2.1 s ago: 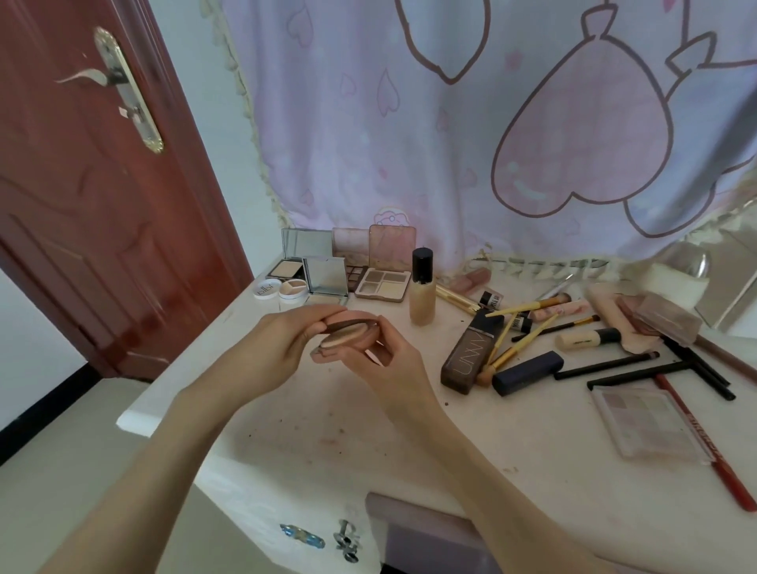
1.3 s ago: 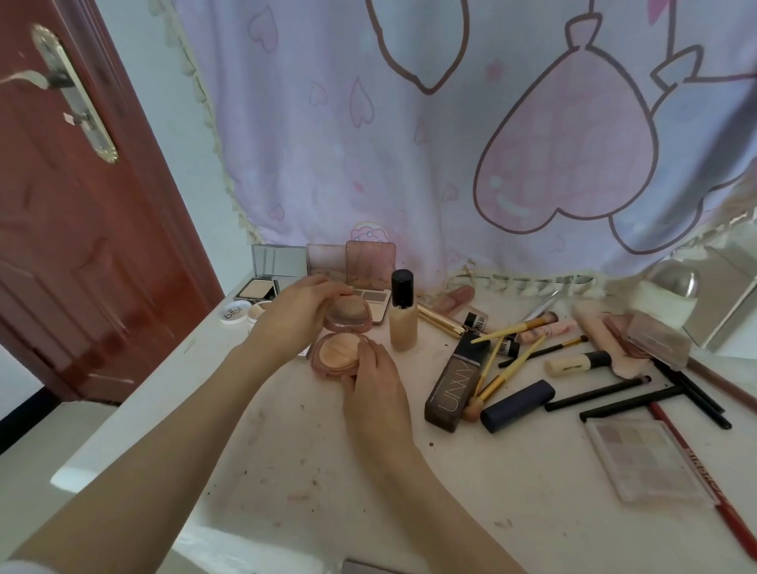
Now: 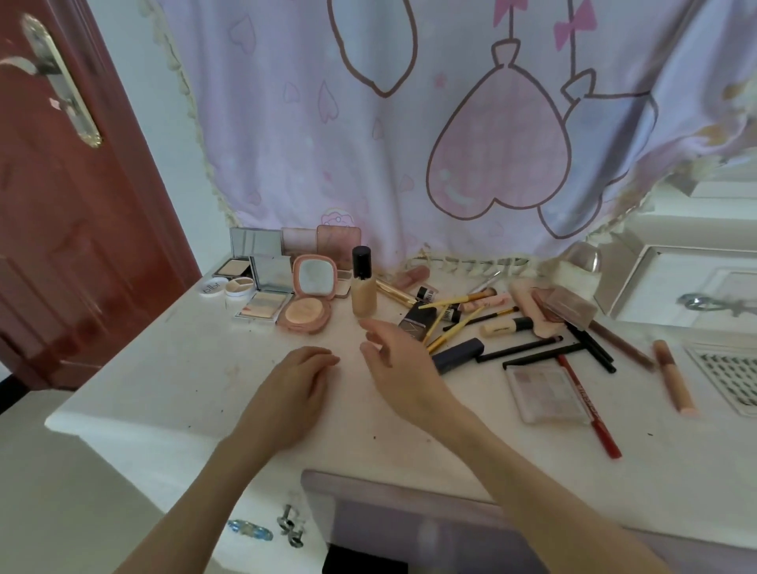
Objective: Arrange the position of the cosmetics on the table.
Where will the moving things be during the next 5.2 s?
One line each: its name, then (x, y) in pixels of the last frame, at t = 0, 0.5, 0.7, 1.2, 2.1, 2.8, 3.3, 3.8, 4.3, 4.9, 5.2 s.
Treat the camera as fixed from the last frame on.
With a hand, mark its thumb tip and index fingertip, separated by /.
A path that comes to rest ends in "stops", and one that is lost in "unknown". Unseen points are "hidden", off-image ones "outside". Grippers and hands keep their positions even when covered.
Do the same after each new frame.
small clear palette with brown and red eyeshadows: (571, 307) (565, 297) (560, 299) (563, 297) (415, 331) (412, 356) (356, 352) (249, 360) (188, 349) (198, 314) (199, 313)
left hand: (322, 368)/(336, 355) (372, 355)/(379, 328) (376, 355)/(380, 329) (375, 348)/(381, 325) (397, 340)/(402, 321) (428, 397)/(434, 317) (359, 391)/(378, 318) (218, 345)/(250, 325) (169, 299)/(183, 295) (200, 273)/(208, 270) (209, 269)/(210, 267)
right hand: (360, 341)/(355, 315) (545, 309)/(571, 295) (548, 310)/(575, 297) (548, 300)/(568, 289) (416, 339)/(407, 318) (430, 330)/(390, 336) (373, 323)/(339, 333) (259, 328)/(229, 349) (211, 336)/(189, 344) (165, 362)/(193, 321) (165, 363)/(193, 321)

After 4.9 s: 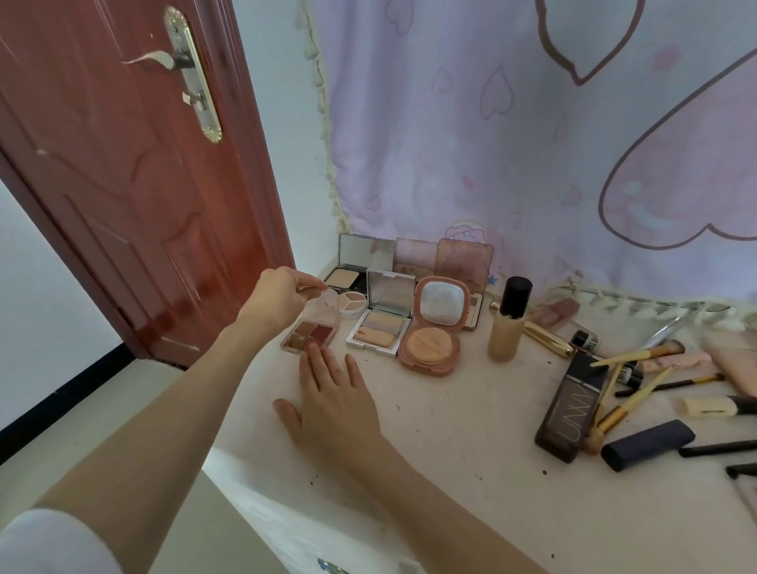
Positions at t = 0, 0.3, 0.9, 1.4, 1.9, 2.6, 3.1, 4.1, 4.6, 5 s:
small pink rectangular blush compact: hidden hidden hidden hidden hidden outside (664, 422) (668, 483) (649, 457) (670, 491)
left hand: (315, 287)/(321, 284) (323, 282)/(323, 280) (314, 303)/(314, 279) (423, 432)/(418, 389) (538, 418)/(526, 368) (520, 399)/(529, 366) (567, 402)/(575, 381) (649, 514)/(696, 487) (643, 480)/(654, 442) (665, 527)/(677, 487)
right hand: (280, 391)/(307, 343) (280, 393)/(306, 342) (292, 393)/(311, 347) (476, 448)/(461, 401) outside outside (685, 430)/(662, 380) (673, 517)/(650, 427) (721, 476)/(627, 464) (658, 520)/(670, 461)

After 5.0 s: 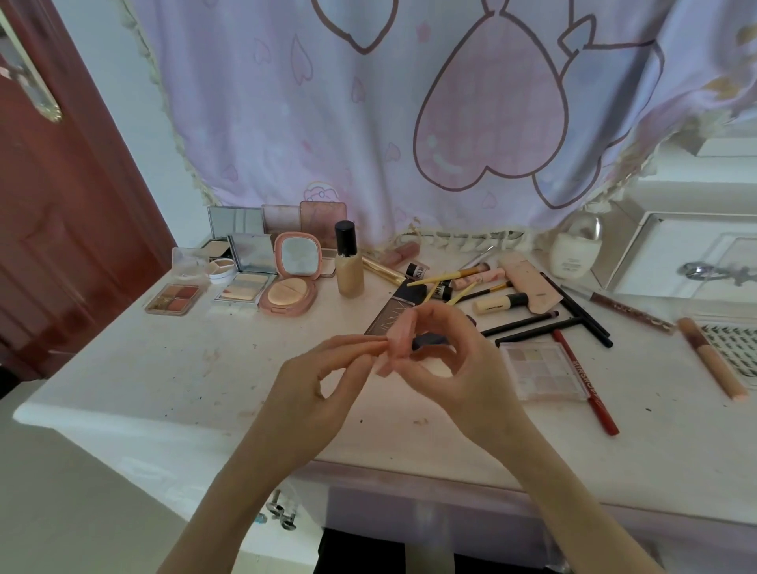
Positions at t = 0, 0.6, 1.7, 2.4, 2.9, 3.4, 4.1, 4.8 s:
small pink rectangular blush compact: (399, 341) (330, 362) (191, 324) (197, 318) stops
white nine-pan eyeshadow palette with clear lid: (543, 370) (543, 370) (543, 370) (543, 370) (543, 370) (543, 370) (535, 373) (462, 316)
left hand: (378, 357)/(401, 337) (320, 350)/(334, 330) (186, 272)/(201, 275) (186, 274)/(194, 257) (246, 375)/(251, 350) (359, 328)/(368, 301) (357, 326)/(370, 299) (412, 325)/(410, 296)
right hand: (387, 360)/(400, 322) (320, 383)/(331, 339) (185, 367)/(210, 319) (184, 365)/(211, 318) (289, 329)/(280, 308) (499, 279)/(491, 273) (515, 404)/(502, 329) (469, 285)/(453, 298)

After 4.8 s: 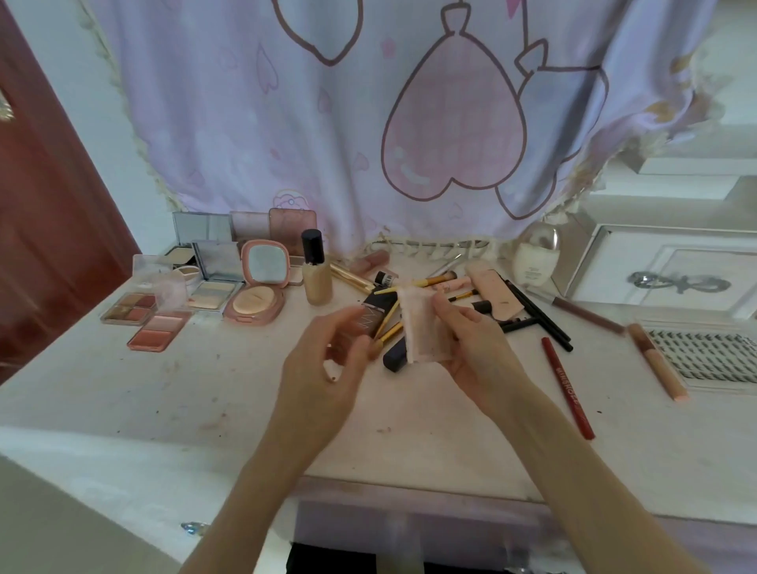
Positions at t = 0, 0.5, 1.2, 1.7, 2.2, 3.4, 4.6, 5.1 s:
white nine-pan eyeshadow palette with clear lid: (426, 323) (366, 328) (366, 352) (340, 350) (208, 362) (189, 342) stops
left hand: (372, 334)/(371, 305) (399, 362)/(341, 294) (374, 393)/(369, 326) (313, 358)/(323, 321) (173, 316)/(193, 316) (173, 293)/(195, 275) (319, 337)/(321, 322) (328, 330)/(332, 306)
right hand: (431, 293)/(417, 306) (385, 317)/(383, 318) (373, 359)/(362, 306) (358, 352)/(345, 311) (226, 375)/(217, 350) (199, 352)/(232, 318) (372, 253)/(366, 250) (369, 280)/(376, 272)

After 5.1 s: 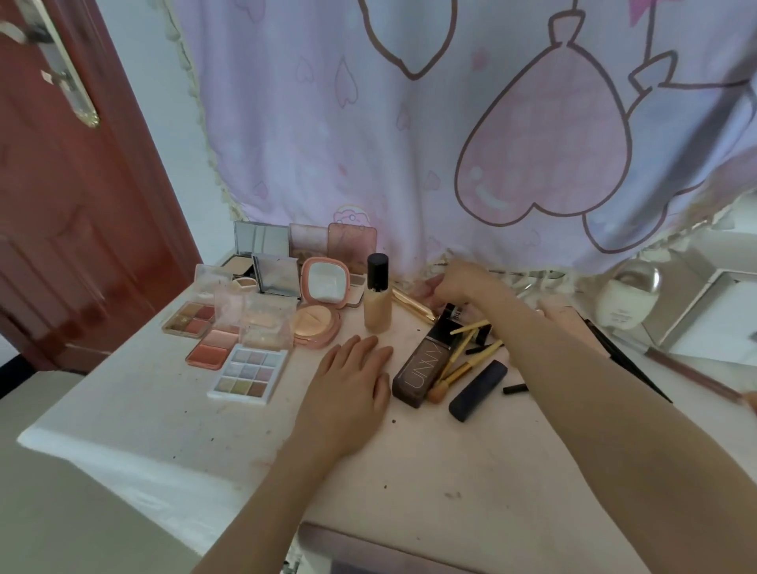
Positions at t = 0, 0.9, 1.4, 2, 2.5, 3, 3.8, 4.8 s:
small clear square compact with white powder: hidden (444, 285) (436, 376) (418, 409) (425, 399) (363, 413) (124, 370) (158, 357)
left hand: (389, 365)/(392, 335) (376, 360)/(387, 338) (428, 352)/(427, 341) (418, 383)/(419, 397) (454, 440)/(453, 357) (366, 438)/(381, 372) (131, 332)/(143, 334) (175, 365)/(133, 328)
right hand: (430, 307)/(437, 298) (453, 289)/(453, 280) (437, 384)/(437, 368) (417, 441)/(407, 376) (442, 388)/(400, 400) (378, 394)/(342, 412) (304, 381)/(311, 349) (302, 379)/(310, 345)

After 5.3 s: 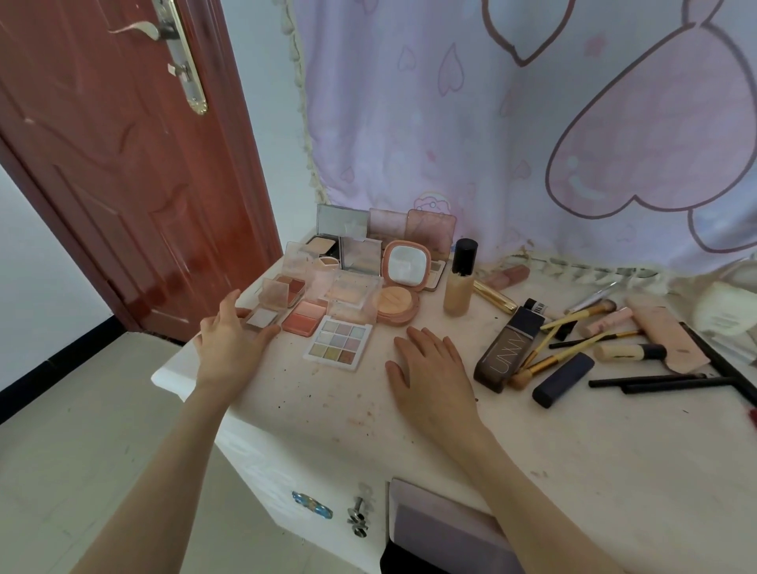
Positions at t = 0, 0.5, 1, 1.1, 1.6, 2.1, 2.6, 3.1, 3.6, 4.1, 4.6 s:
flat peach cosmetic tube: (667, 335) (667, 335) (655, 319) (651, 315) (602, 322) (633, 309) (677, 326) outside outside outside outside
dark brown UNNY bottle: (509, 349) (509, 349) (522, 332) (521, 332) (517, 336) (512, 342) (496, 346) stops
navy rectangular lipstick: (563, 380) (563, 380) (563, 380) (563, 380) (555, 385) (551, 391) stops
brown cosmetic pencil with clear cap: outside outside outside outside outside outside outside outside outside (700, 398) (682, 389)
slim black makeup brush: (645, 380) (645, 380) (645, 380) (645, 380) (645, 380) (645, 380) (645, 380) (688, 401) (660, 413) (631, 425) (631, 425)
black cosmetic pencil: (678, 385) (678, 385) (678, 385) (678, 385) (678, 385) (678, 385) (678, 385) (674, 404) (653, 416) (630, 429) (630, 429)
black eyeliner pens: (721, 365) (721, 365) (715, 388) (714, 391) (710, 408) (709, 380) (707, 351) (706, 320) (700, 323) (638, 330) (649, 361)
yellow makeup brush with large fluffy head: (556, 359) (556, 359) (556, 359) (556, 359) (565, 355) (585, 372) stops
yellow makeup brush with brown tip: (580, 315) (580, 315) (580, 315) (580, 315) (549, 325) (560, 344) stops
left hand: (277, 320)/(235, 288) (335, 346)/(330, 322) (555, 375)/(544, 328) (551, 375)/(543, 329) (550, 384)/(536, 345) (539, 367)/(535, 335) (647, 336)/(649, 289) (651, 400)/(634, 387) outside (711, 385)/(715, 374) outside
right hand: (392, 354)/(395, 325) (447, 351)/(428, 339) (680, 320)/(686, 313) (671, 320)/(697, 321) (604, 327)/(622, 315) (636, 316)/(644, 302) (696, 312)/(704, 301) outside outside outside outside

